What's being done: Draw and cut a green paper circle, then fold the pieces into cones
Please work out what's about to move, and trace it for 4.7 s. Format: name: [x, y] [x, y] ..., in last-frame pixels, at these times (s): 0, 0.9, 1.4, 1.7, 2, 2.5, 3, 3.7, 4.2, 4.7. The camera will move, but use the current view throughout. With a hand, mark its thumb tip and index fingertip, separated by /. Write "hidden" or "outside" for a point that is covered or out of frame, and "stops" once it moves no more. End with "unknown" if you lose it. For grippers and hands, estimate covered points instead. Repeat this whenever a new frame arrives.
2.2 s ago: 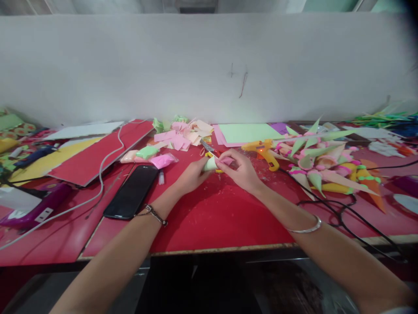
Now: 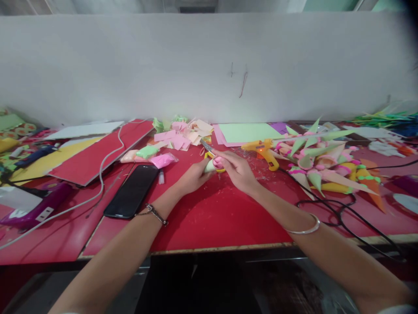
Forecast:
green paper cone with pink clay top: [212, 165] [214, 168] [216, 161] [216, 162] [212, 165] [212, 164] [213, 162] [213, 162] [215, 159] [209, 174]
thin wooden stick: [212, 153] hidden hidden hidden [216, 158] [217, 159] [218, 160] [218, 159] hidden hidden
left hand: [213, 172]/[215, 168] [219, 182]/[215, 186] [220, 181]/[218, 184] [219, 179]/[218, 185] [210, 165]/[206, 156] [205, 157]/[209, 154] [207, 158]/[210, 152] [206, 158]/[210, 155] [201, 152]/[207, 154] [175, 163]/[168, 153]
right hand: [221, 160]/[209, 151] [209, 176]/[206, 169] [211, 170]/[209, 171] [210, 172]/[209, 171] [210, 175]/[216, 177] [211, 170]/[209, 168] [211, 168]/[207, 167] [212, 168]/[214, 176] [213, 165]/[214, 174] [209, 179]/[221, 187]

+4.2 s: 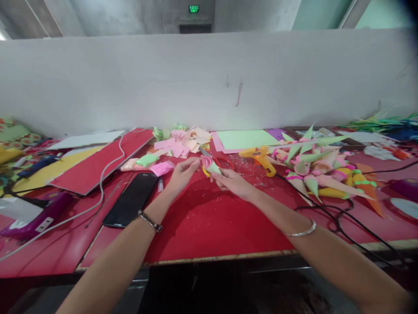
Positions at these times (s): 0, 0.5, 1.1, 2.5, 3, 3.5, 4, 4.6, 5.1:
green paper cone with pink clay top: [212, 167] [207, 182] [214, 189] stops
bag of pink clay: [162, 167] [170, 167] [199, 174] [207, 181] [208, 177] [201, 174] [199, 177] [176, 178] [159, 180]
small pink clay ball: hidden hidden hidden hidden hidden [216, 166] [213, 173] [216, 174] [216, 176]
left hand: [199, 160]/[205, 162] [174, 171]/[168, 160] [209, 181]/[204, 168] [213, 182]/[212, 167] [213, 179]/[208, 168] [207, 177]/[202, 165] [203, 176]/[204, 170] [213, 172]/[207, 182] [185, 165]/[186, 164]
right hand: [211, 173]/[212, 182] [208, 186]/[220, 194] [211, 177]/[204, 172] [209, 180]/[205, 180] [211, 175]/[209, 180] [219, 164]/[219, 168] [212, 175]/[208, 172] [212, 178]/[211, 180] [218, 169]/[208, 166]

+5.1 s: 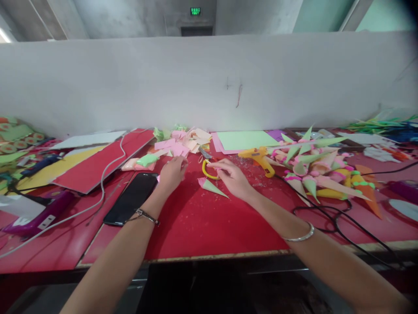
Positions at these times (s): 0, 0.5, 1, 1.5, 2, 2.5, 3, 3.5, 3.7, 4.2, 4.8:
green paper cone with pink clay top: [211, 187] [211, 187] [211, 187] [211, 187] [211, 187] [211, 188] [210, 187] [201, 171] stops
thin wooden stick: [213, 165] [213, 167] [213, 166] [211, 165] [213, 165] [212, 165] [212, 166] [213, 166] [221, 172] stops
small pink clay ball: [214, 176] [215, 179] [215, 181] [210, 174] [213, 172] [216, 169] [218, 167] [222, 164] [223, 163] [224, 162] [219, 164]
left hand: [185, 165]/[186, 164] [184, 164]/[183, 169] [186, 164]/[187, 166] [196, 165]/[198, 164] [186, 162]/[188, 160] [209, 175]/[202, 168] [216, 186]/[206, 170] [201, 178]/[199, 171] [202, 175]/[200, 171] [202, 175]/[201, 171] [203, 175]/[204, 171]
right hand: [217, 169]/[207, 166] [212, 172]/[212, 169] [212, 175]/[222, 177] [211, 174]/[208, 169] [217, 167]/[210, 170] [215, 169]/[215, 173] [218, 165]/[217, 165] [223, 158]/[218, 164] [219, 164]/[221, 164] [225, 158]/[221, 161] [219, 164]/[221, 163]

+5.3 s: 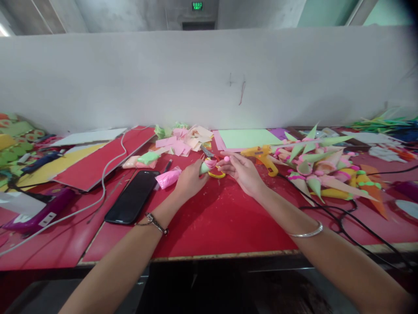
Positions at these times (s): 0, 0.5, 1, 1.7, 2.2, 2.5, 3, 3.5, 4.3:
green paper cone with pink clay top: [206, 167] [208, 167] [208, 168] [208, 170] [209, 174] [206, 190] stops
thin wooden stick: [225, 169] [228, 174] [224, 170] [214, 163] [213, 162] [215, 164] [215, 165] [215, 165] [222, 167]
small pink clay ball: [227, 159] [225, 160] [220, 162] [218, 165] [216, 167] [216, 177] [224, 186] stops
left hand: [205, 174]/[205, 169] [210, 173]/[209, 166] [209, 175]/[209, 165] [209, 176]/[209, 165] [213, 180]/[207, 179] [206, 171]/[198, 168] [191, 180]/[187, 167] [197, 166]/[198, 169] [210, 164]/[207, 170]
right hand: [228, 156]/[223, 156] [225, 159]/[222, 156] [221, 164]/[217, 161] [219, 166]/[214, 163] [217, 168]/[213, 164] [215, 176]/[214, 176] [220, 171]/[217, 172] [218, 170]/[214, 167] [225, 160]/[222, 162]

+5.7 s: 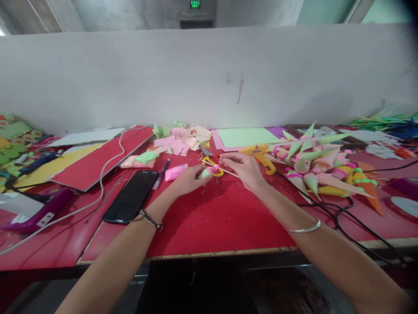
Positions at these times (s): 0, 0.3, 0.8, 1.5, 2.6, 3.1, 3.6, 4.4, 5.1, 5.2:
green paper cone with pink clay top: [206, 174] [207, 171] [207, 167] [213, 171] [204, 160] [205, 161] [205, 160] [201, 160] stops
thin wooden stick: [227, 172] [228, 171] [226, 171] [212, 163] [217, 167] [249, 182] [250, 182] [217, 166] stops
small pink clay ball: [217, 167] [214, 157] [208, 151] [216, 154] [200, 144] [208, 144] [207, 142] [201, 144] stops
left hand: [211, 177]/[208, 176] [212, 171]/[216, 181] [211, 165]/[215, 172] [222, 178]/[222, 176] [212, 167]/[212, 173] [209, 166]/[210, 170] [210, 165]/[211, 171] [216, 167]/[210, 175] stops
right hand: [223, 159]/[221, 157] [224, 157]/[222, 156] [223, 159]/[222, 157] [215, 166]/[215, 165] [221, 160]/[220, 160] [210, 175]/[207, 173] [211, 176]/[210, 173] [215, 170]/[210, 168] [220, 161]/[220, 161] [219, 162]/[222, 161]

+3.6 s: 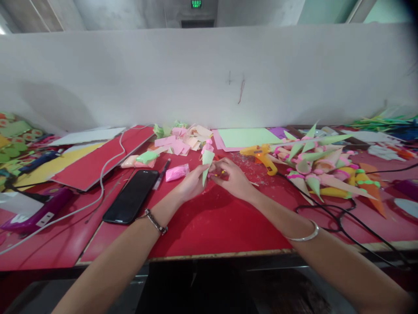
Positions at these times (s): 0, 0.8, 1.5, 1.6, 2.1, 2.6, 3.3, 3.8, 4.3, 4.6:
green paper cone with pink clay top: [207, 160] [203, 160] [203, 160] [203, 161] [211, 165] [214, 167] [212, 169] stops
thin wooden stick: [251, 182] [218, 166] [219, 167] [219, 167] [226, 171] [227, 171] hidden hidden hidden hidden
small pink clay ball: [209, 142] [204, 144] [203, 144] [204, 145] [217, 150] [224, 154] [218, 156] [210, 153] [213, 153] [215, 154]
left hand: [212, 165]/[212, 171] [218, 167]/[211, 175] [216, 165]/[207, 174] [217, 167]/[209, 176] [220, 172]/[215, 179] [217, 176]/[218, 178] [222, 178]/[217, 185] [217, 171]/[219, 177] [218, 171]/[219, 178] [221, 172]/[220, 180]
right hand: [213, 176]/[211, 173] [216, 170]/[211, 168] [221, 161]/[222, 161] [220, 162]/[223, 161] [223, 160]/[225, 162] [225, 157]/[221, 160] [219, 164]/[219, 170] [221, 161]/[219, 161] [216, 166]/[214, 164] [214, 169]/[213, 169]

